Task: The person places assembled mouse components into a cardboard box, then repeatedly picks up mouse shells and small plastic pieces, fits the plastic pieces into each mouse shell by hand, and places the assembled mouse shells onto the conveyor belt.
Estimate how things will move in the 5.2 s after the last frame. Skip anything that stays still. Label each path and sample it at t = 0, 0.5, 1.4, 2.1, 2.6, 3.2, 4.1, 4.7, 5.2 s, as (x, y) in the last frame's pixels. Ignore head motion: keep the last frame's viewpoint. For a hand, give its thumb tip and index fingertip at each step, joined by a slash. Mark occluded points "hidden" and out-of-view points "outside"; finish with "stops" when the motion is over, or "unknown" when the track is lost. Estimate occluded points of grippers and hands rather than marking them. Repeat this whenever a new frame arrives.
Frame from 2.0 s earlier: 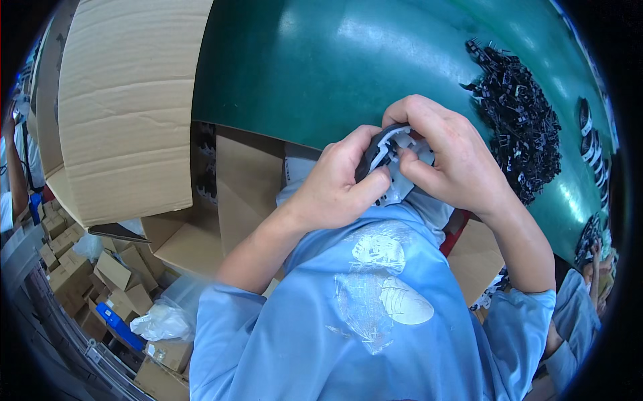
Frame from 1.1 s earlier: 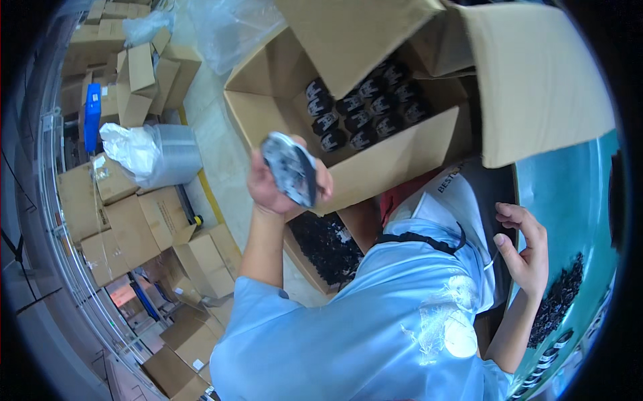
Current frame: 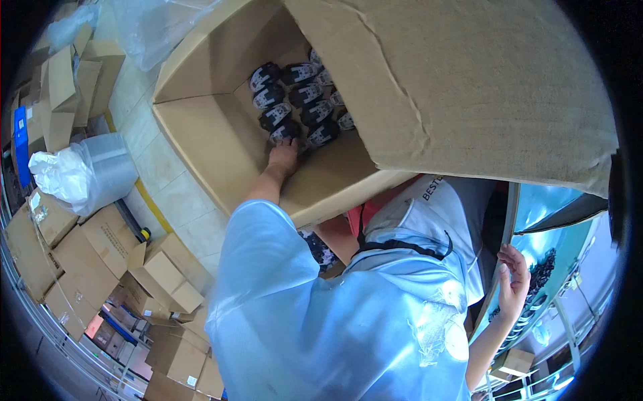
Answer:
left hand: (300, 155)/(297, 136) (301, 154)/(290, 152) (350, 148)/(341, 135) (514, 232)/(515, 234) (509, 243)/(508, 236) (303, 100)/(280, 76) (307, 134)/(289, 127) (412, 226)/(413, 201) (430, 210)/(423, 181)
right hand: (502, 263)/(506, 247) (502, 243)/(505, 229) (510, 219)/(513, 203) (498, 277)/(501, 277) (490, 273)/(492, 270) (498, 266)/(499, 261) (525, 214)/(528, 213) (523, 202)/(526, 202) (520, 203)/(523, 202)

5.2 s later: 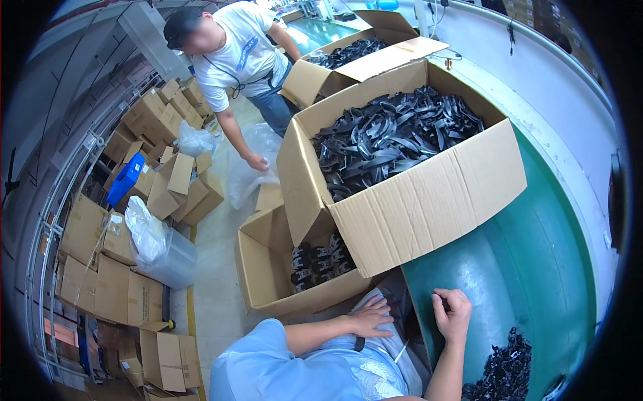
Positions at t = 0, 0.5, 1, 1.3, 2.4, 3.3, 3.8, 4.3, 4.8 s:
black and grey mouse shell: hidden hidden hidden hidden (550, 370) (451, 323) (447, 331) (458, 297) (451, 311)
left hand: (389, 335)/(390, 319) (387, 326)/(386, 315) (379, 317)/(383, 308) (383, 314)/(389, 303) (395, 345)/(393, 334) (445, 316)/(452, 320) (444, 327)/(456, 321) (447, 310)/(456, 288) (434, 320)/(459, 288)
right hand: (436, 295)/(438, 293) (428, 299)/(430, 296) (414, 291)/(416, 285) (465, 329)/(468, 326) (533, 378)/(566, 357) (487, 368)/(500, 363) (509, 372)/(525, 359) (473, 340)/(487, 321) (468, 348)/(475, 341)

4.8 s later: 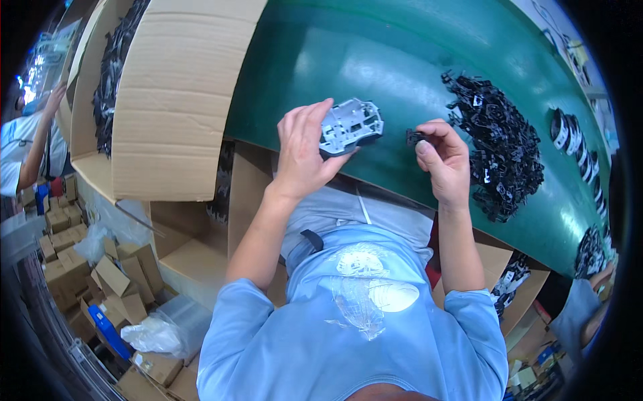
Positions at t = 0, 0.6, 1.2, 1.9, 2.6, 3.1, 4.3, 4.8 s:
black and grey mouse shell: (349, 126) (351, 136) (352, 138) (377, 144) (352, 134) (352, 134) (352, 134) (363, 134)
small black plastic piece: (416, 137) (362, 133) (356, 137) (410, 110) (377, 142) (371, 192) (373, 185) (398, 154)
left hand: (350, 148)/(331, 97) (355, 153)/(337, 100) (355, 155)/(339, 102) (390, 169)/(360, 108) (373, 150)/(373, 133) (370, 200)/(368, 184) (358, 179)/(360, 177) (357, 157)/(355, 107)
right hand: (417, 144)/(418, 129) (378, 135)/(375, 121) (372, 137)/(378, 130) (404, 122)/(405, 120) (395, 140)/(391, 121) (387, 197)/(380, 185) (379, 199)/(378, 183) (404, 158)/(405, 152)

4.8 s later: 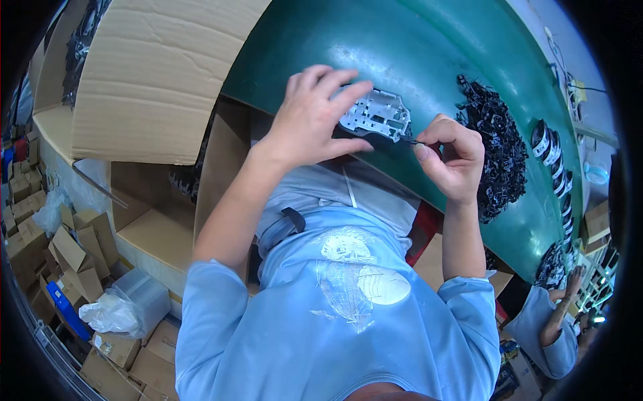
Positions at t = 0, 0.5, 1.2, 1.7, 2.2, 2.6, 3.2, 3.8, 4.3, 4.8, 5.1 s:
black and grey mouse shell: (373, 113) (370, 119) (376, 122) (378, 124) (382, 128) (377, 126) (376, 126) (361, 135) (154, 200) hidden hidden
black and grey mouse shell: (540, 138) (540, 138) (540, 138) (540, 138) (540, 138) (540, 138) (540, 138) (540, 138) (540, 138) (527, 110) (407, 145)
small black plastic piece: (411, 141) (402, 114) (379, 123) (381, 123) (383, 127) (379, 125) (380, 121) (365, 129) hidden hidden hidden
left hand: (358, 136)/(370, 84) (344, 137)/(366, 109) (364, 142)/(373, 93) (363, 143)/(377, 96) (364, 147)/(375, 98) (359, 144)/(363, 92) (366, 128)/(368, 100) (350, 128)/(355, 115) (150, 206)/(156, 195) (269, 191)/(270, 182) (382, 157)/(395, 101)
right hand: (416, 146)/(419, 141) (412, 131)/(411, 122) (404, 127)/(400, 120) (408, 126)/(409, 123) (402, 133)/(401, 120) (398, 131)/(393, 103) (385, 153)/(406, 99) (371, 162)/(388, 109) (515, 129)/(521, 123) (522, 112)/(538, 115) (417, 163)/(426, 123)

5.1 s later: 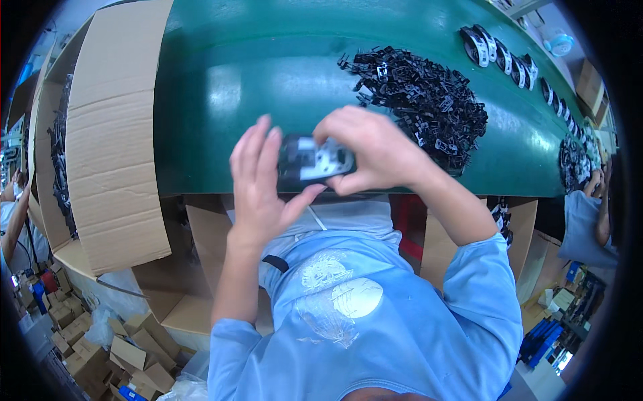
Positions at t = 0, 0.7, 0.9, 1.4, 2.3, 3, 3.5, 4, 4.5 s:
black and grey mouse shell: (315, 160) (288, 144) (289, 148) (295, 153) (290, 152) (299, 156) (310, 169) (316, 165) (294, 152)
small black plastic piece: hidden (363, 99) (346, 111) (344, 122) (299, 147) (297, 147) (303, 145) (310, 144) (310, 137)
left hand: (308, 181)/(277, 135) (287, 139)/(279, 146) (270, 114)/(262, 156) (295, 174)/(263, 134) (294, 157)/(294, 160) (303, 173)/(286, 130) (324, 181)/(297, 136) (309, 160)/(297, 154) (313, 177)/(278, 125)
right hand: (342, 167)/(323, 130) (373, 98)/(364, 89) (346, 118)/(338, 107) (348, 118)/(329, 109) (309, 157)/(301, 128) (312, 153)/(304, 143) (316, 154)/(305, 147) (320, 144)/(319, 134) (319, 137)/(318, 130)

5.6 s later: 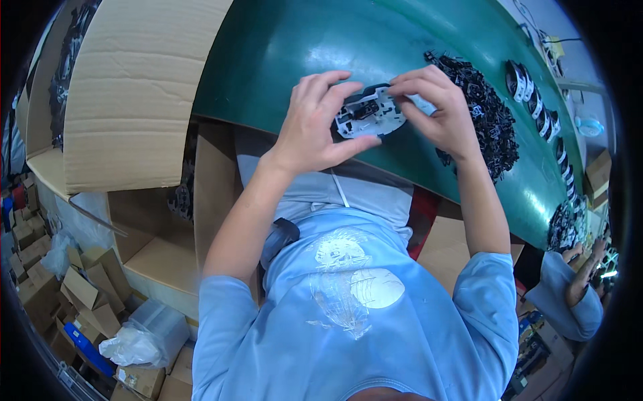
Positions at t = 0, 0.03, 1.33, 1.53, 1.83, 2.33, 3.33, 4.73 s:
black and grey mouse shell: (370, 112) (370, 115) (362, 109) (380, 114) (377, 114) (363, 117) (354, 128) (327, 151)
small black plastic piece: (365, 109) (364, 112) hidden hidden hidden (354, 117) (350, 126) (335, 150)
left hand: (368, 136)/(362, 86) (367, 133)/(359, 88) (339, 122)/(337, 112) (363, 126)/(356, 117) (359, 120)/(357, 109) (351, 124)/(348, 113) (344, 160)/(332, 108) (263, 138)/(319, 106)
right hand: (395, 106)/(385, 89) (400, 103)/(392, 82) (370, 137)/(374, 80) (382, 140)/(389, 86) (381, 140)/(387, 86) (374, 144)/(372, 90) (373, 132)/(366, 104) (360, 160)/(357, 142)

